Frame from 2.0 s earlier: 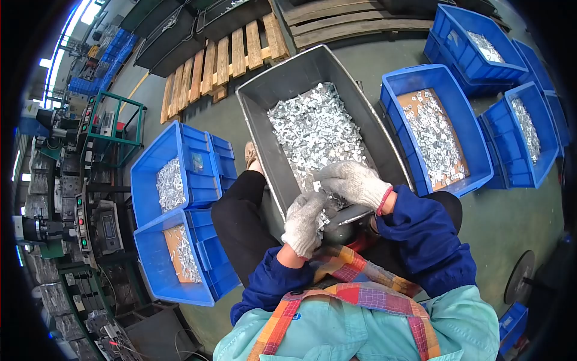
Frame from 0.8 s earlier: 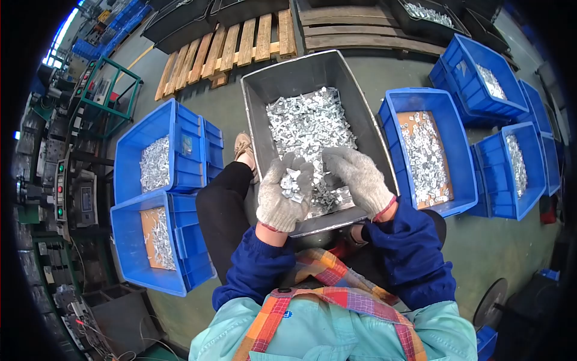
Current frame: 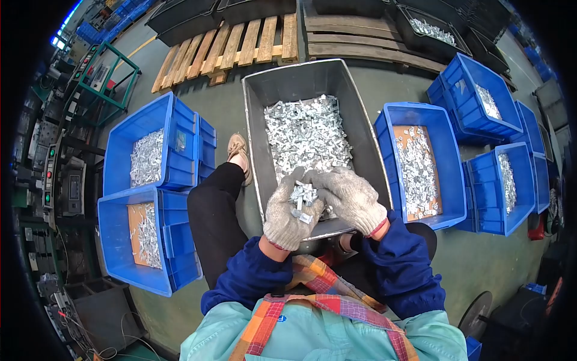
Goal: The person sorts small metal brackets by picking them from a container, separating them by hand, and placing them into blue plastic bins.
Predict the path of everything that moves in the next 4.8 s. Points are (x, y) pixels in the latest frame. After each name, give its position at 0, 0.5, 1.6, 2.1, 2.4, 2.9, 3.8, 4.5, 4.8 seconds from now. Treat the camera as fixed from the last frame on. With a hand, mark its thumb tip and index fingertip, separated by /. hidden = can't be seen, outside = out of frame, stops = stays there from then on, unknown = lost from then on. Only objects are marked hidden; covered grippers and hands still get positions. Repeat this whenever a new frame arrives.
handful of small metal brackets: (303, 198) (302, 194) (296, 200) (294, 200) (287, 197) (303, 202) (306, 213) (229, 182) (187, 171)
square metal brackets with holes: hidden (323, 173) (359, 171) (344, 173) (335, 174) (330, 178) (322, 184) hidden hidden
left hand: (284, 177)/(301, 169) (282, 176)/(297, 167) (283, 177)/(295, 173) (275, 176)/(291, 166) (269, 174)/(285, 165) (285, 179)/(301, 172) (311, 196)/(314, 192) (215, 156)/(218, 160) (172, 147)/(179, 156)
right hand: (322, 193)/(315, 177) (330, 181)/(325, 166) (358, 153)/(350, 151) (320, 190)/(317, 194) (346, 168)/(332, 168) (320, 192)/(316, 182) (331, 184)/(318, 179) (335, 173)/(331, 166) (332, 175)/(329, 168)

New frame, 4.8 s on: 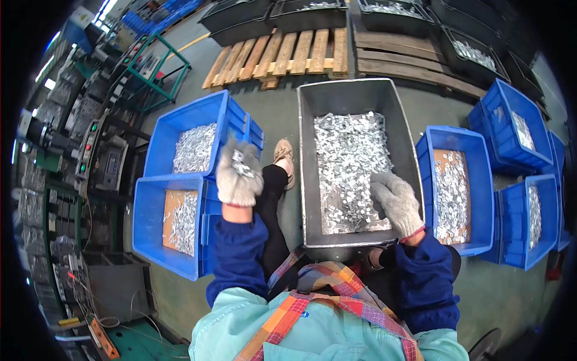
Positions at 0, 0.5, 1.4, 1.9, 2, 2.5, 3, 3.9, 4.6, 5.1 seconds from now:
handful of small metal brackets: (241, 164) (342, 210) (345, 210) (347, 220) (347, 222) (339, 222) (261, 175) (342, 197) (345, 208) (344, 202)
square metal brackets with holes: hidden hidden (360, 194) (361, 194) (360, 195) hidden hidden hidden hidden (400, 190)
left hand: (229, 141)/(235, 150) (331, 182)/(352, 185) (339, 189)/(353, 190) (354, 205)/(357, 203) (355, 206)/(358, 203) (354, 203)/(353, 193) (239, 148)/(252, 151) (325, 182)/(344, 177) (360, 205)/(360, 197) (330, 184)/(347, 184)
right hand: (375, 187)/(372, 181) (363, 199)/(360, 191) (368, 202)/(364, 193) (370, 199)/(367, 188) (371, 201)/(367, 191) (373, 194)/(370, 188) (370, 196)/(366, 191) (352, 216)/(351, 199) (362, 202)/(364, 205) (412, 179)/(397, 169)

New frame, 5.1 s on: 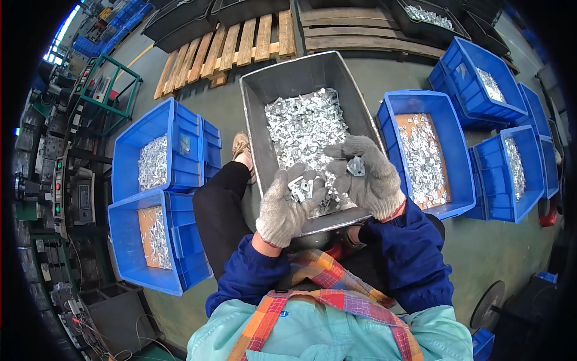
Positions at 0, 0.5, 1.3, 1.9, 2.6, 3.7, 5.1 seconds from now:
handful of small metal brackets: (300, 189) (302, 187) (311, 203) (310, 207) (310, 210) (272, 211) (312, 201)
square metal brackets with holes: (355, 166) hidden hidden (313, 178) (311, 180) hidden (318, 179)
left hand: (280, 173)/(300, 169) (288, 176)/(299, 167) (305, 185)/(310, 181) (313, 189)/(316, 193) (313, 197)/(317, 194) (257, 193)/(264, 187) (298, 181)/(317, 180)
right hand: (367, 151)/(348, 143) (309, 199)/(311, 200) (324, 183)/(323, 171) (326, 178)/(322, 171) (326, 187)/(318, 175) (314, 180)/(313, 182) (325, 172)/(321, 178)

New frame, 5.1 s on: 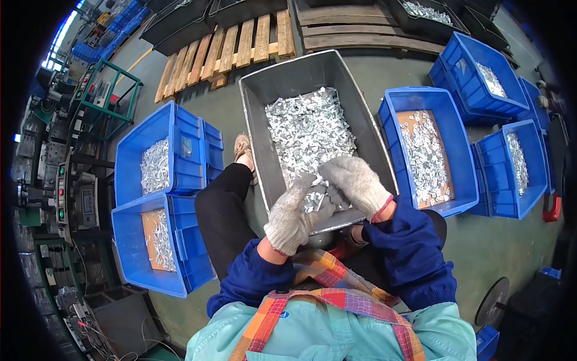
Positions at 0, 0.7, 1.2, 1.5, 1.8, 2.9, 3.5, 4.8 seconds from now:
handful of small metal brackets: (313, 201) (310, 212) (311, 214) (309, 214) (307, 212) (157, 218) (297, 188) (310, 208)
left hand: (299, 182)/(318, 180) (309, 193)/(313, 190) (310, 193)/(317, 192) (308, 193)/(318, 193) (307, 192)/(310, 189) (142, 207)/(146, 204) (280, 177)/(292, 168) (303, 189)/(314, 186)
right hand: (326, 173)/(322, 179) (330, 180)/(323, 173) (323, 187)/(315, 184) (322, 184)/(313, 176) (322, 184)/(315, 176) (321, 185)/(316, 179) (315, 187)/(308, 174) (328, 189)/(320, 181)

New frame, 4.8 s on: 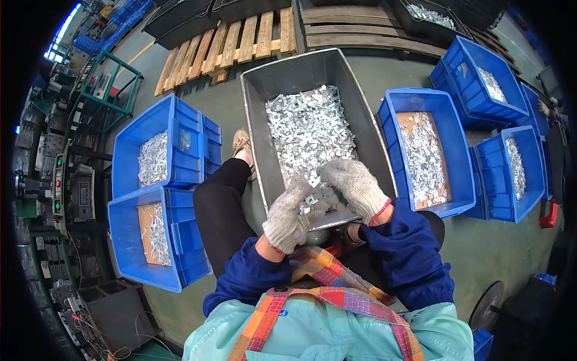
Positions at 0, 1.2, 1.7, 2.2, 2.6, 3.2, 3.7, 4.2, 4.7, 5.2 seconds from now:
handful of small metal brackets: (308, 204) (212, 190) (298, 179) (303, 184) (302, 184) (300, 187) hidden hidden hidden hidden
square metal brackets with holes: (315, 180) hidden hidden (314, 172) (320, 167) (316, 173) (312, 178) hidden hidden hidden
left hand: (302, 185)/(313, 181) (196, 176)/(204, 172) (271, 163)/(295, 154) (282, 170)/(302, 160) (284, 173)/(300, 159) (272, 173)/(300, 159) (303, 185)/(301, 169) (299, 183)/(300, 174) (313, 180)/(306, 167) (304, 158)/(299, 153)
right hand: (327, 185)/(319, 177) (318, 169)/(314, 178) (312, 179)/(310, 164) (320, 175)/(315, 167) (325, 168)/(316, 165) (313, 191)/(304, 176) (320, 183)/(317, 187) (315, 192)/(313, 194) (322, 194)/(318, 197) (424, 141)/(431, 136)

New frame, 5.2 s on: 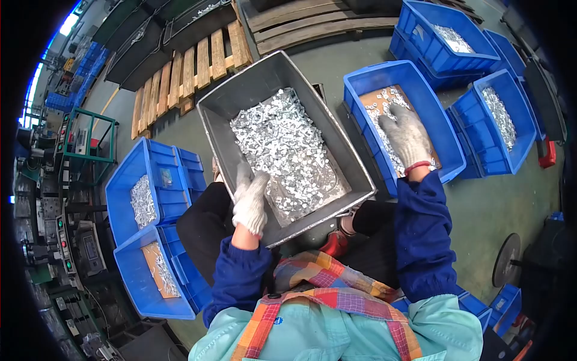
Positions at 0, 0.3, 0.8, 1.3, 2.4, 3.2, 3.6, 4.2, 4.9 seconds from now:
handful of small metal brackets: hidden hidden hidden hidden hidden (270, 137) (267, 141) (269, 194) (281, 204)
left hand: (265, 171)/(261, 166) (278, 146)/(247, 148) (295, 135)/(277, 123) (289, 133)/(273, 121) (282, 128)/(265, 120) (277, 139)/(269, 131) (255, 132)/(266, 123) (245, 179)/(264, 166) (272, 182)/(282, 171)
right hand: (384, 119)/(392, 111) (376, 119)/(389, 105) (352, 135)/(358, 117) (343, 139)/(345, 126) (311, 142)/(312, 129) (306, 146)/(307, 134) (315, 134)/(315, 126) (292, 177)/(287, 169) (290, 181)/(282, 175)

